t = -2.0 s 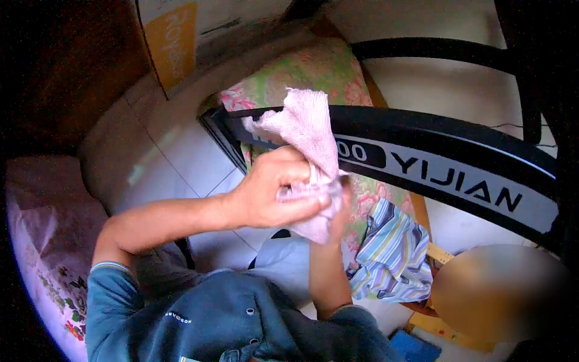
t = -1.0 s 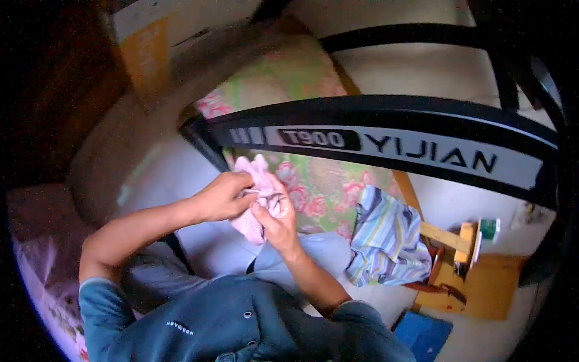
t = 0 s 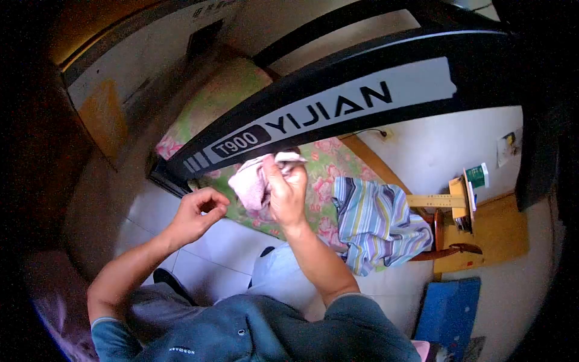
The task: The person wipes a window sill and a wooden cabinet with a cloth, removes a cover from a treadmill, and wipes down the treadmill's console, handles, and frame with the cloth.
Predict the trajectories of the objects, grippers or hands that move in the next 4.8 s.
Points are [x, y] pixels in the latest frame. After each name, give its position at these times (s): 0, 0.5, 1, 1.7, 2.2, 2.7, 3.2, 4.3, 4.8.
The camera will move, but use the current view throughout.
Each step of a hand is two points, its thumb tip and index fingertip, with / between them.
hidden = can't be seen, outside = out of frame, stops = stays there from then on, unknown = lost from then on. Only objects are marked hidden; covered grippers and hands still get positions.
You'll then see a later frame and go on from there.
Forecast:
pink cloth: [260, 179] [287, 173] [507, 94] [296, 191] [210, 223] [418, 63] hidden hidden hidden
left hand: [226, 212]/[227, 206] [240, 221]/[237, 185] [237, 227]/[239, 212] [240, 242]/[246, 195] [231, 232]/[229, 194] [237, 230]/[242, 206] [233, 229]/[237, 217] [240, 233]/[244, 224] [274, 214]/[286, 195]
right hand: [268, 160]/[271, 167] [300, 164]/[303, 150] [483, 105]/[507, 69] [325, 207]/[332, 188] [248, 249]/[221, 236] [440, 106]/[441, 88] unknown

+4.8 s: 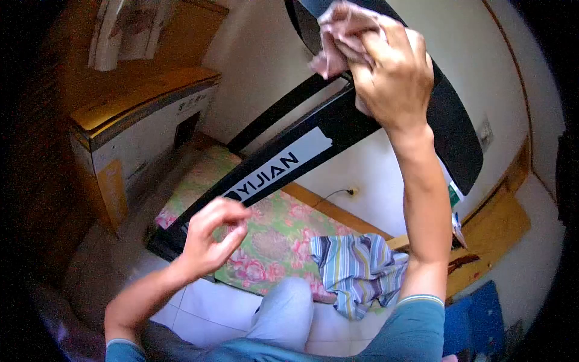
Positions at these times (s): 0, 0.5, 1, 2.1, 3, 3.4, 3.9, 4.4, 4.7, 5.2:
pink cloth: [346, 43] [378, 57] [380, 60] [371, 25] [407, 57] [321, 102] [299, 109] [274, 114] [380, 44] [240, 215]
left hand: [242, 229]/[247, 217] [321, 114]/[359, 69] [307, 133]/[332, 90] [316, 144]/[329, 98] [369, 141]/[349, 51] [279, 166]/[288, 110] [246, 181]/[246, 133] [229, 191]/[223, 151] [215, 191]/[211, 157] [256, 258]/[233, 178]
right hand: [362, 51]/[362, 34] [388, 64]/[389, 53] [391, 69]/[390, 57] [374, 42]/[370, 33] [422, 60]/[424, 42] [331, 113]/[324, 104] [323, 109]/[303, 98] [294, 122]/[287, 119] [395, 23]/[394, 13] [234, 203]/[225, 193]

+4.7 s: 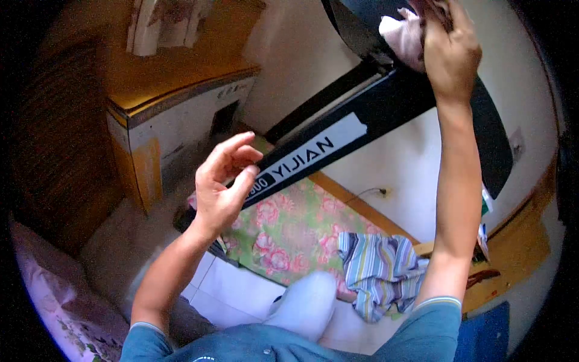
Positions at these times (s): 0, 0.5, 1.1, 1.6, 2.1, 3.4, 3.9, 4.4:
pink cloth: [410, 36] [272, 194] [297, 186] [263, 212] [239, 233] [213, 249] [183, 206] [174, 216]
left hand: [251, 168]/[250, 135] [283, 237]/[269, 157] [294, 194]/[298, 175] [255, 219]/[261, 210] [233, 238]/[236, 230] [206, 242]/[200, 241] [183, 205]/[184, 202] [179, 214]/[177, 211]
right hand: [422, 16]/[421, 7] [267, 183]/[260, 173] [290, 205]/[302, 174] [276, 212]/[273, 206] [244, 236]/[239, 230] [226, 253]/[224, 246] [230, 255]/[229, 249] [217, 247]/[212, 234]

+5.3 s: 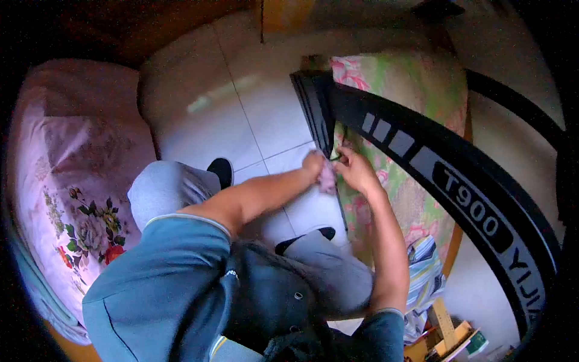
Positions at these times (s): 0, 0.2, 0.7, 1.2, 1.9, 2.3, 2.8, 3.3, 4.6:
pink cloth: [326, 175] [320, 168] [326, 178] [359, 184] [354, 198] [343, 216] [297, 189] [336, 248] hidden
left hand: [321, 156]/[320, 151] [322, 153]/[326, 158] [338, 160]/[344, 169] [369, 183]/[368, 183] [373, 170]/[374, 178] [280, 224]/[297, 198] [131, 235]/[175, 203] [100, 236]/[138, 221] outside
right hand: [334, 165]/[339, 149] [332, 176]/[337, 162] [333, 176]/[333, 162] [363, 188]/[369, 169] [354, 182]/[349, 174] [348, 220]/[331, 191] [297, 191]/[283, 164] [341, 254]/[324, 215] unknown

